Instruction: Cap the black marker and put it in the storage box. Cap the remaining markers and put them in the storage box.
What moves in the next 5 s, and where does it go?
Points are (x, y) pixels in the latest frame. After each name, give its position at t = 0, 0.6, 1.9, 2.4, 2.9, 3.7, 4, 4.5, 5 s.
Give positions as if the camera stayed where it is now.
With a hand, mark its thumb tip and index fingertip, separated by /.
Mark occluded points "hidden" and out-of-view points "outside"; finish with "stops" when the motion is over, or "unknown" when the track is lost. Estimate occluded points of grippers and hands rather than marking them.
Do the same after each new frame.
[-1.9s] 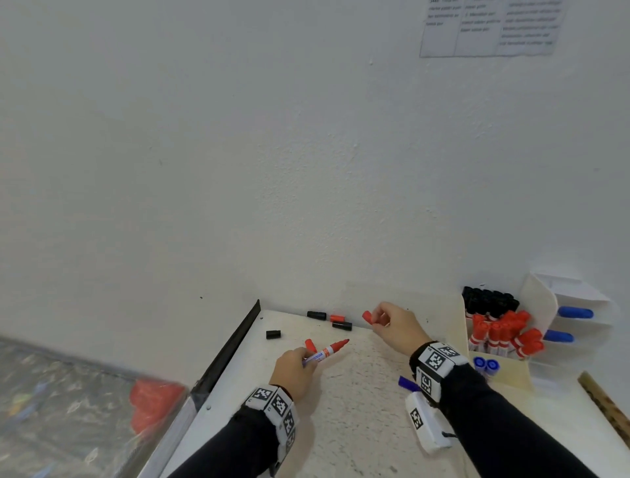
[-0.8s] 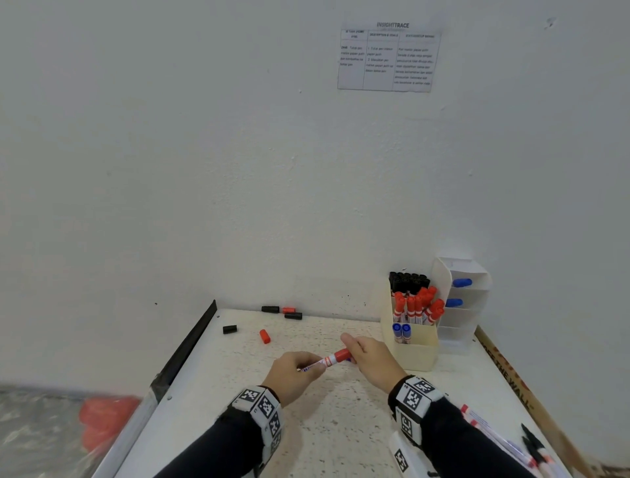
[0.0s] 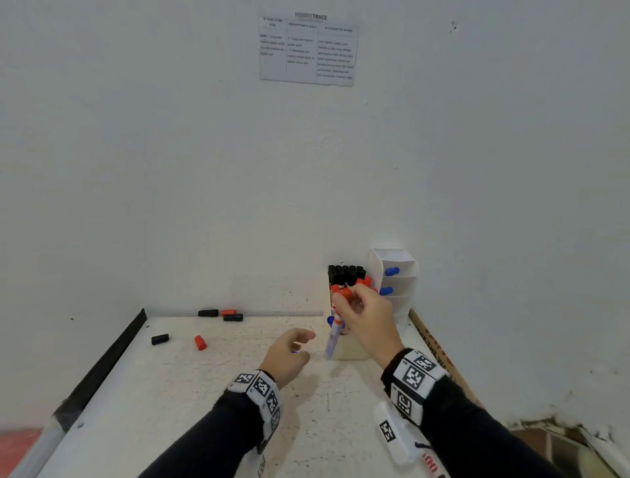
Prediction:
red whiteboard marker: (335, 333) (423, 283) (391, 301) (388, 306) (385, 311) stops
red marker cap: (341, 294) (442, 277) (396, 299) (392, 305) (388, 311) stops
dark blue marker cap: hidden (295, 357) (285, 361) (284, 361) (285, 359) (291, 372) (308, 389) (304, 398) (311, 399)
marker with long blue cap: (386, 291) (386, 291) (386, 291) (387, 291) (436, 265) (415, 272) stops
left hand: (304, 352)/(314, 334) (293, 360)/(300, 347) (287, 357)/(287, 352) (286, 358)/(286, 355) (287, 354)/(286, 347) (293, 363)/(292, 361) (308, 375)/(307, 372) (307, 390)/(302, 385) (313, 390)/(307, 385)
right hand: (334, 294)/(344, 310) (433, 275)/(432, 273) (390, 300)/(392, 295) (380, 292)/(384, 288) (453, 254)/(452, 253) (423, 307)/(418, 312) (427, 436)/(431, 411) (421, 438)/(420, 418) (408, 365)/(398, 364)

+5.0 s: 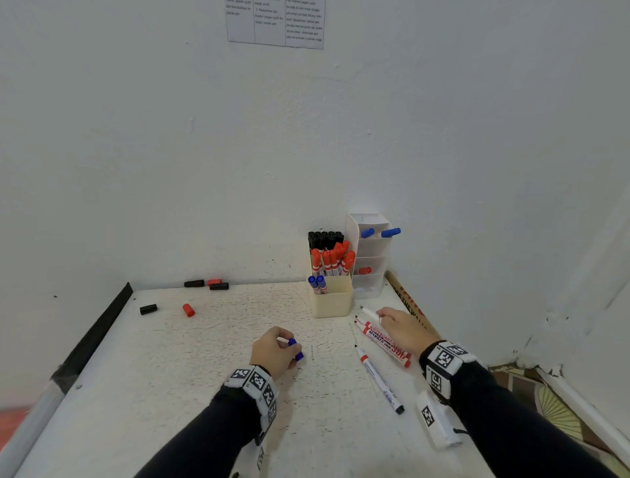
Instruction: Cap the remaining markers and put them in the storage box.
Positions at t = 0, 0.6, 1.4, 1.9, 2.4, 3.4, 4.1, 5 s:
dark blue marker cap: (295, 349) (306, 340) (313, 353) (345, 324) (399, 250) (333, 278) (366, 239) (328, 280)
white marker with blue tip: (374, 316) (337, 341) (332, 352) (376, 341) (386, 270) (335, 284) (350, 259) (329, 287)
red-banded marker with black end: (380, 380) hidden hidden hidden (412, 375) hidden (275, 321) (185, 329)
left hand: (297, 342)/(291, 338) (303, 338)/(298, 329) (297, 341)/(295, 322) (345, 318)/(343, 318) (393, 364)/(408, 352) (316, 349)/(321, 339) (274, 321)/(271, 313) (178, 331)/(175, 325)
right hand: (382, 313)/(373, 314) (334, 336)/(329, 336) (314, 352)/(314, 352) (354, 322)/(353, 336) (392, 258)/(397, 239) (330, 281)/(327, 277) (358, 240)/(361, 235) (223, 285)/(214, 285)

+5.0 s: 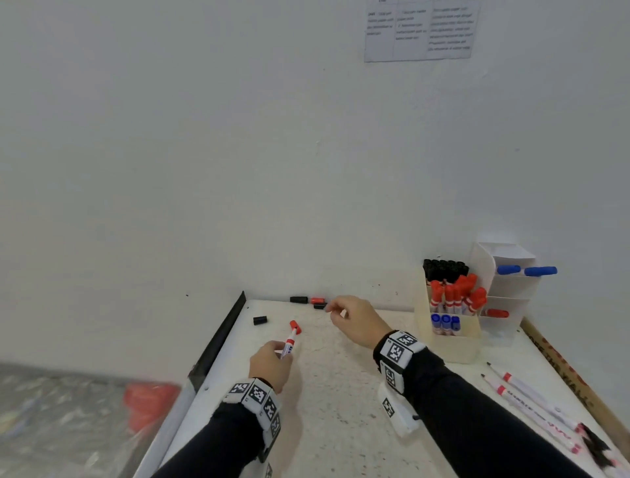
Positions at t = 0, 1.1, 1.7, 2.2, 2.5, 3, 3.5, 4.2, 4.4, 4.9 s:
red-banded marker with black end: (288, 345) (305, 345) (332, 332) (416, 263) (457, 256) (448, 266) (444, 299) hidden hidden hidden
red marker cap: (295, 326) (320, 332) (336, 326) (430, 235) (479, 231) (459, 241) (454, 275) hidden hidden hidden
black marker cap: (260, 320) (260, 320) (260, 320) (268, 325) (273, 327) (281, 332) (321, 341) (368, 371) (374, 378) (374, 386)
white marker with red band and lettering: (534, 415) (534, 415) (534, 415) (534, 415) (534, 415) (534, 415) (523, 409) (508, 401) (496, 404) (416, 393)
left hand: (289, 352)/(286, 343) (299, 346)/(305, 347) (331, 323)/(331, 349) (283, 318)/(275, 305) (267, 326)/(266, 317) (282, 330)/(283, 328) (323, 346)/(326, 337) (379, 374)/(370, 370) (379, 384)/(383, 376) (380, 396)/(382, 383)
right hand: (336, 312)/(327, 309) (317, 330)/(312, 330) (328, 308)/(334, 328) (420, 234)/(418, 235) (475, 227)/(471, 228) (456, 237)/(451, 240) (447, 285)/(433, 289) (518, 409)/(510, 390) (496, 401)/(487, 394) (416, 387)/(401, 371)

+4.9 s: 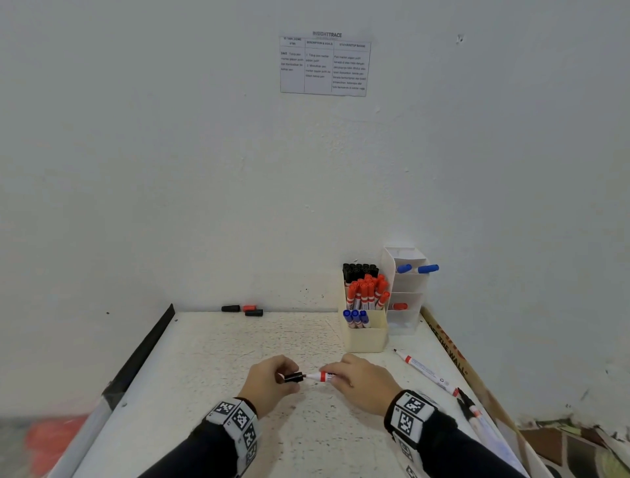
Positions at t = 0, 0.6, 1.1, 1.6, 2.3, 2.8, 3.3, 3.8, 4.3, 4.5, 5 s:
black marker cap: (292, 377) (288, 373) (276, 369) (281, 376) (262, 374) (269, 371) (282, 374) (310, 384) (305, 382) (309, 391) (305, 414)
white marker with red band and lettering: (325, 377) (378, 373) (396, 370) (416, 363) (416, 363) (416, 363) (425, 350) (353, 388) (343, 386) (338, 393) (324, 411)
white marker with red band and red end: (427, 372) (427, 372) (427, 372) (427, 372) (427, 372) (418, 344) (425, 347) (433, 351) stops
pale marker with black tip: hidden hidden hidden hidden (386, 386) (463, 421) stops
black-tipped marker with orange label: hidden hidden hidden hidden (395, 404) (476, 418) stops
left hand: (299, 387)/(299, 374) (292, 376)/(295, 369) (278, 371)/(286, 369) (285, 376)/(293, 373) (267, 378)/(274, 374) (273, 373)/(280, 367) (287, 377)/(288, 370) (314, 390)/(316, 380) (307, 389)/(312, 380) (311, 398)/(316, 387) (318, 374)/(318, 399)
right hand: (328, 373)/(318, 363) (381, 374)/(373, 365) (402, 381)/(399, 357) (454, 396)/(458, 388) (404, 366)/(398, 351) (419, 361)/(419, 348) (425, 349)/(430, 351) (354, 384)/(349, 382) (342, 382)/(338, 378) (341, 389)/(337, 384) (320, 405)/(323, 401)

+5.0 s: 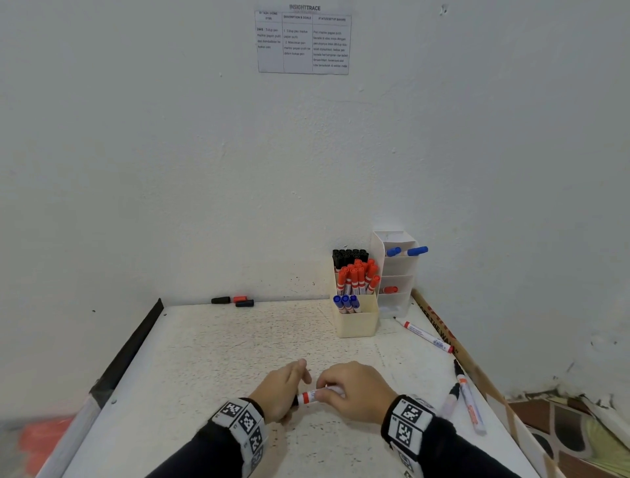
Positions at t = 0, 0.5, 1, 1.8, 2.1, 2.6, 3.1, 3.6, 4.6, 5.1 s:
black marker cap: (295, 400) (368, 346) (426, 302) (404, 250) (385, 238) (381, 221) (423, 249) (389, 271) stops
white marker with red band and lettering: (315, 396) (334, 390) (438, 316) (385, 266) (369, 252) (369, 239) (408, 257) (385, 271) stops
pale marker with black tip: (450, 402) (450, 402) (452, 407) (329, 351) (291, 342) (280, 339) (284, 339) (254, 345) (194, 320) (220, 318)
left hand: (309, 360)/(311, 384) (328, 356)/(326, 364) (441, 408)/(448, 401) (330, 354)/(326, 358) (293, 344)/(288, 351) (278, 344)/(277, 349) (284, 342)/(282, 351) (259, 344)/(257, 345) (192, 325)/(195, 327) (216, 326)/(223, 323)
right hand: (312, 390)/(315, 386) (328, 375)/(335, 398) (437, 316)/(438, 330) (399, 251)/(398, 245) (379, 240)/(376, 235) (380, 223)/(373, 218) (419, 249)/(418, 242) (389, 275)/(387, 267) (245, 311)/(246, 297) (246, 297)/(244, 291)

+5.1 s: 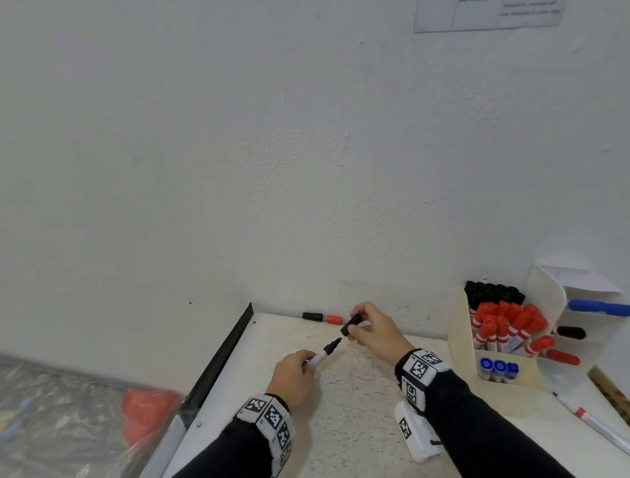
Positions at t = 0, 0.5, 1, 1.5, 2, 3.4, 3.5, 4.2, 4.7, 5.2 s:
pale marker with black tip: (321, 356) (355, 356) (376, 324) (406, 325) (436, 314) (614, 339) (594, 338) (601, 341) stops
black marker cap: (351, 324) (366, 349) (397, 310) (418, 292) (454, 280) (622, 339) (598, 339) (607, 343) stops
black marker cap: (312, 316) (312, 316) (323, 317) (315, 325) (312, 316) (372, 364) (374, 369) (384, 406) (384, 407) (415, 409)
black-tipped marker with orange label: outside outside outside outside outside hidden hidden outside outside (456, 426)
left hand: (311, 356)/(318, 352) (355, 354)/(360, 349) (321, 324)/(321, 309) (308, 324)/(306, 323) (328, 338)/(327, 311) (381, 365)/(378, 365) (384, 369)/(382, 370) (393, 388)/(390, 388) (389, 391)/(382, 390) (408, 398)/(407, 397)
right hand: (349, 328)/(348, 320) (362, 325)/(383, 352) (392, 299)/(402, 318) (408, 292)/(411, 289) (441, 280)/(445, 273) (607, 338)/(613, 327) (588, 346)/(588, 329) outside (557, 440)/(539, 430) (450, 427)/(445, 420)

